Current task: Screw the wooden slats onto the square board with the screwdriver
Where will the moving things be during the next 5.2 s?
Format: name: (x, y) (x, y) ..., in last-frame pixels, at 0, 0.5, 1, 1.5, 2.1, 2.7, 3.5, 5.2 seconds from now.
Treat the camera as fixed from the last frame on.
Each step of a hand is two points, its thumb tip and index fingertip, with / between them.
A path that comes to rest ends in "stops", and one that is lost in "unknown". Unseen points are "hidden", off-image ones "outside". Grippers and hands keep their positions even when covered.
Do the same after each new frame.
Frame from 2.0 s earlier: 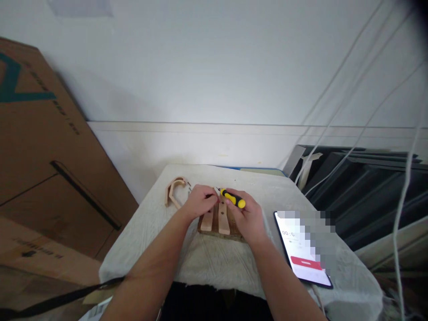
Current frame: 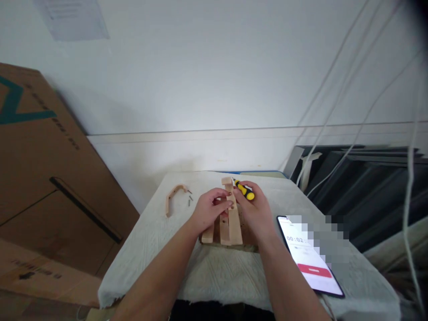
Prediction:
yellow and black screwdriver: (243, 190) (248, 198) (249, 199) (248, 205) (256, 198) (162, 196) hidden (168, 220)
curved wooden slat: (233, 212) (240, 219) (244, 220) (242, 224) stops
left hand: (232, 203)/(230, 196) (236, 210)/(234, 219) (237, 216)/(238, 225) (235, 215)/(236, 222) (212, 201)/(223, 203) (122, 198)/(127, 192) (177, 192)/(188, 200) (204, 196)/(207, 198)
right hand: (236, 190)/(239, 185) (242, 200)/(242, 195) (243, 202)/(243, 197) (242, 210)/(242, 202) (247, 201)/(247, 195) (155, 200)/(160, 191) unknown

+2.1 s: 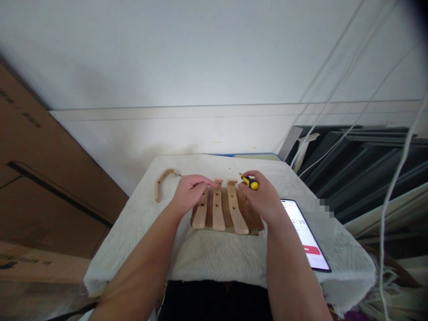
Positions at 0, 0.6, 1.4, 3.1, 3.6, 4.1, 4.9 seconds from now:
yellow and black screwdriver: (249, 182) (142, 182) hidden (136, 215) (250, 167) (243, 175) (245, 174)
left hand: (202, 186)/(215, 188) (91, 185)/(98, 178) (164, 178)/(177, 185) (193, 181)/(196, 183) (234, 192)/(234, 194) (230, 193)/(230, 197) (229, 192)/(231, 195)
right hand: (240, 185)/(241, 179) (134, 187)/(140, 176) unknown

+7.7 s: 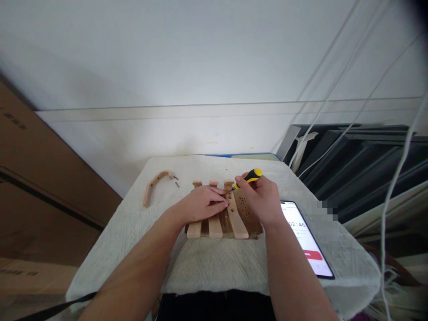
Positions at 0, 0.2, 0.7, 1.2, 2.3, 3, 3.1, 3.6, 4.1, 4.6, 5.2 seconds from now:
yellow and black screwdriver: (245, 179) (244, 180) (246, 178) (246, 178) (245, 178) (240, 177) (238, 175) (238, 172) (234, 173) (237, 173) (239, 174)
right hand: (237, 177)/(239, 181) (236, 177)/(237, 181) (240, 174)/(240, 180) (241, 173)/(240, 180) (238, 175)/(238, 181) (236, 177)/(231, 173) (234, 177)/(230, 171) (232, 175)/(230, 174) (229, 177)/(227, 174) (230, 176)/(230, 177) (238, 178)/(233, 175)

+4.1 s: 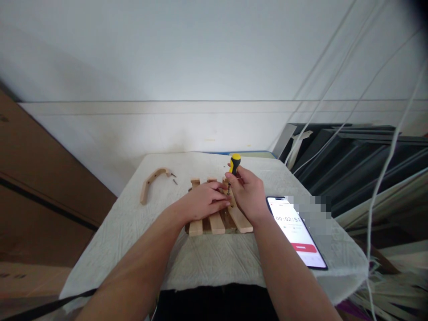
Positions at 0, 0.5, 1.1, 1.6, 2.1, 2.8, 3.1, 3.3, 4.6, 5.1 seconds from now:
left hand: (230, 205)/(229, 209) (229, 204)/(229, 208) (230, 203)/(229, 210) (230, 202)/(229, 209) (230, 203)/(226, 208) (231, 204)/(230, 205) (232, 208)/(233, 205) (233, 209)/(232, 205) (235, 213)/(235, 206) (229, 212)/(234, 204)
right hand: (228, 174)/(226, 171) (229, 172)/(229, 174) (237, 175)/(231, 172) (234, 174)/(235, 175) (233, 176)/(234, 177) (231, 176)/(235, 174) (234, 174)/(232, 176) (231, 176)/(232, 174) stops

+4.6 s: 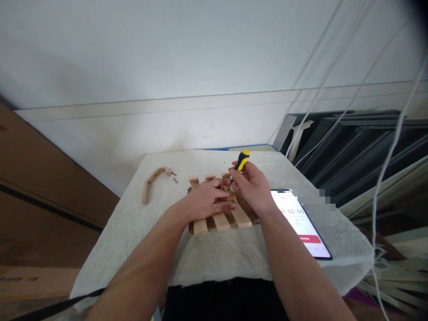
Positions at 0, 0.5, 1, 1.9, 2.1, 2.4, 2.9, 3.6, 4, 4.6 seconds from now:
left hand: (236, 208)/(237, 202) (231, 207)/(236, 199) (229, 205)/(235, 201) (224, 202)/(236, 200) stops
right hand: (233, 171)/(232, 167) (231, 171)/(236, 167) (230, 171)/(236, 168) (234, 169)/(235, 163) (235, 169)/(237, 167) (235, 168)/(239, 163) (237, 168)/(239, 163) (237, 168)/(238, 160) unknown

